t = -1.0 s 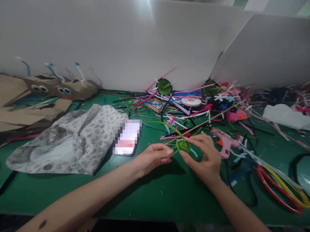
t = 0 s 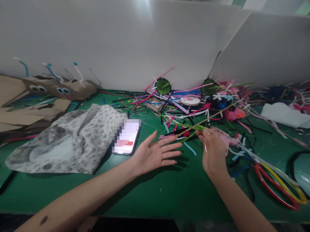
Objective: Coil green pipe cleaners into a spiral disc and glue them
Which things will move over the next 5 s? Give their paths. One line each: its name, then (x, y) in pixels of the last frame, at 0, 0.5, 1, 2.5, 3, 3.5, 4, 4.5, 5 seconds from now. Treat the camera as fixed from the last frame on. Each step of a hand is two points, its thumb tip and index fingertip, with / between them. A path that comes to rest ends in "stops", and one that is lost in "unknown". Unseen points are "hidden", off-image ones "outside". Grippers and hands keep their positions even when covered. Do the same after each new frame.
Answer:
green pipe cleaner spiral: (199, 130) (194, 132) (192, 133) (197, 131) (197, 132) (197, 131) (192, 133) (194, 132) (191, 132)
right hand: (203, 130)/(201, 129) (194, 134)/(195, 129) (190, 137)/(194, 131) (196, 134)/(201, 127) (194, 134)/(199, 127) (195, 133)/(199, 127) (191, 136)/(194, 129) stops

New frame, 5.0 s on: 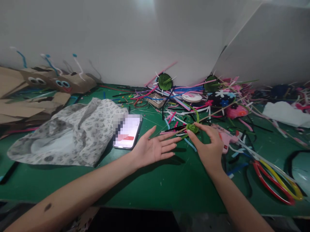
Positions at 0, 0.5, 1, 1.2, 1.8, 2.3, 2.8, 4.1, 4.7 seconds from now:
green pipe cleaner spiral: (192, 128) (199, 127) (204, 124) (203, 124) (194, 127) (195, 125) (195, 126) (174, 147) (174, 151)
left hand: (157, 127)/(176, 133) (157, 127)/(175, 133) (155, 126)/(173, 130) (155, 126)/(173, 131) (156, 127)/(175, 132) (157, 127)/(176, 134) (157, 127)/(175, 133) (176, 150)/(172, 157) (176, 157)/(173, 161)
right hand: (191, 131)/(196, 124) (198, 129)/(202, 123) (207, 126)/(207, 123) (205, 127)/(204, 123) (195, 129)/(195, 124) (197, 128)/(197, 124) (196, 127)/(197, 124) (182, 143)/(178, 140) (179, 149)/(173, 146)

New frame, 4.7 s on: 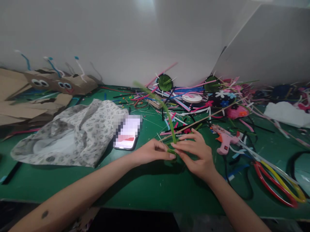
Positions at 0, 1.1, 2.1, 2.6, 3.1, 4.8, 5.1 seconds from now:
green pipe cleaner spiral: (173, 151) (186, 130) (172, 136) (168, 135) (164, 130) stops
pink hot glue gun: (226, 139) (226, 139) (226, 139) (226, 139) (226, 139) (210, 117) (199, 121)
left hand: (175, 157)/(172, 162) (170, 138)/(176, 139) (171, 143)/(173, 143) (167, 136)/(167, 141) (164, 132)/(164, 136) (161, 130)/(162, 133) (161, 130)/(163, 134)
right hand: (178, 149)/(172, 147) (191, 134)/(195, 132) (177, 143)/(179, 142) (175, 144)/(174, 140) (197, 150)/(195, 148) (204, 124)/(218, 117) (195, 129)/(207, 117)

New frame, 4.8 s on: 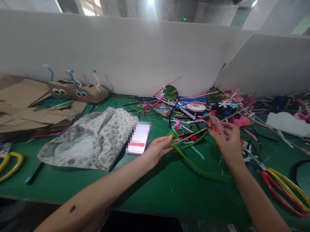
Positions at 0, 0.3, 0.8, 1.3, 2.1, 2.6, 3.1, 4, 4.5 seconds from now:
pink hot glue gun: (216, 126) (207, 129) (204, 132) (201, 133) (201, 134) (201, 134) (206, 132) (209, 132) (209, 132)
right hand: (211, 132)/(223, 125) (202, 136)/(213, 125) (204, 139)/(212, 128) (204, 141)/(208, 133) (203, 141)/(207, 133) (204, 142)/(207, 134) (206, 141)/(210, 133) (208, 139)/(214, 131) (210, 139)/(214, 131)

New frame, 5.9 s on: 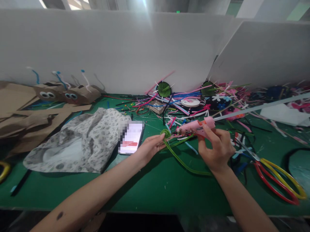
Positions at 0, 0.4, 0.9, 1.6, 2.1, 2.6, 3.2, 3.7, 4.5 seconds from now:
green pipe cleaner spiral: (165, 134) (165, 134) (162, 131) (155, 124) (166, 134) (173, 145) (176, 151) (177, 156) (176, 158)
left hand: (164, 135)/(166, 136) (164, 135)/(166, 136) (161, 132)/(162, 133) (153, 125)/(155, 128) (165, 136)/(165, 139) (172, 146)/(172, 147) (175, 154)/(174, 156) (177, 160)/(174, 161) (176, 160)/(173, 161)
right hand: (204, 135)/(204, 125) (199, 133)/(203, 122) (197, 132)/(202, 124) (174, 146)/(171, 141) (185, 141)/(186, 141) (184, 140)/(186, 138) (182, 143)/(180, 142) (178, 147)/(177, 148) (177, 150)/(175, 153)

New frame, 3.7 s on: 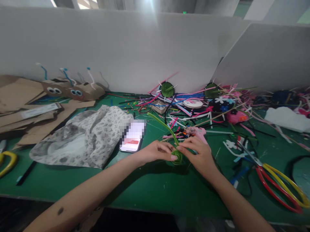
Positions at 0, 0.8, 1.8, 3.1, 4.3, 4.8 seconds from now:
green pipe cleaner spiral: (177, 157) (177, 158) (175, 156) (188, 162) (193, 152) (191, 157)
left hand: (177, 160)/(174, 161) (176, 160)/(173, 161) (176, 157)/(172, 157) (160, 129)/(173, 128) (166, 134)/(181, 142) (167, 136)/(180, 142)
right hand: (178, 147)/(177, 148) (177, 150)/(176, 153) (177, 152)/(177, 150) (189, 155)/(186, 153) (196, 147)/(192, 145) (194, 150)/(191, 147)

